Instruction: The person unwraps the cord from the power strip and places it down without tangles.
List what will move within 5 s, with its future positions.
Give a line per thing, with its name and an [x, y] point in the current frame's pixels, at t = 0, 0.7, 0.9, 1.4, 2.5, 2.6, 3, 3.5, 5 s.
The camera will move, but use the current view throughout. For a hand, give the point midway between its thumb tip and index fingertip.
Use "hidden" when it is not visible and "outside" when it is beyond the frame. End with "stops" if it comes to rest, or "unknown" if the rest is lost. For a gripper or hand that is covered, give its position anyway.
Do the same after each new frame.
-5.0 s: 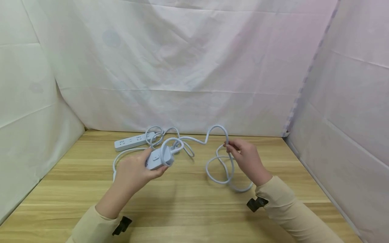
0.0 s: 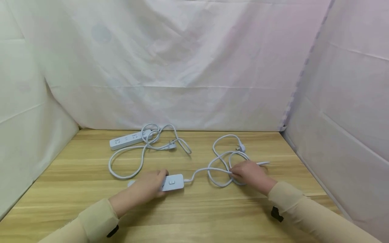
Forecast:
white power strip with cord: [158, 184] [163, 181] [166, 178] [177, 176] [210, 158] [211, 155] [215, 148] [218, 142] [214, 143]
left hand: [167, 186] [154, 184] [148, 183] [157, 185] [196, 168] [198, 166] [203, 159] [207, 152] [206, 150]
right hand: [233, 177] [233, 181] [236, 179] [237, 182] [231, 169] [229, 168] [224, 164] [223, 157] [218, 155]

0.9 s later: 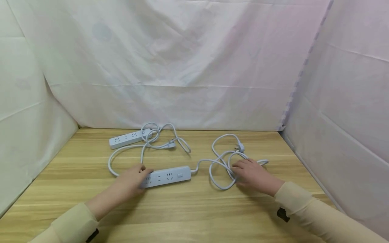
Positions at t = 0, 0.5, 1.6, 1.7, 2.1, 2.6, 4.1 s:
white power strip with cord: [165, 177] [176, 174] [209, 157] [210, 154] [215, 147] [218, 142] [213, 142]
left hand: [148, 181] [157, 184] [195, 167] [197, 165] [202, 158] [207, 151] [205, 150]
right hand: [235, 178] [235, 181] [230, 168] [228, 167] [223, 163] [222, 157] [217, 154]

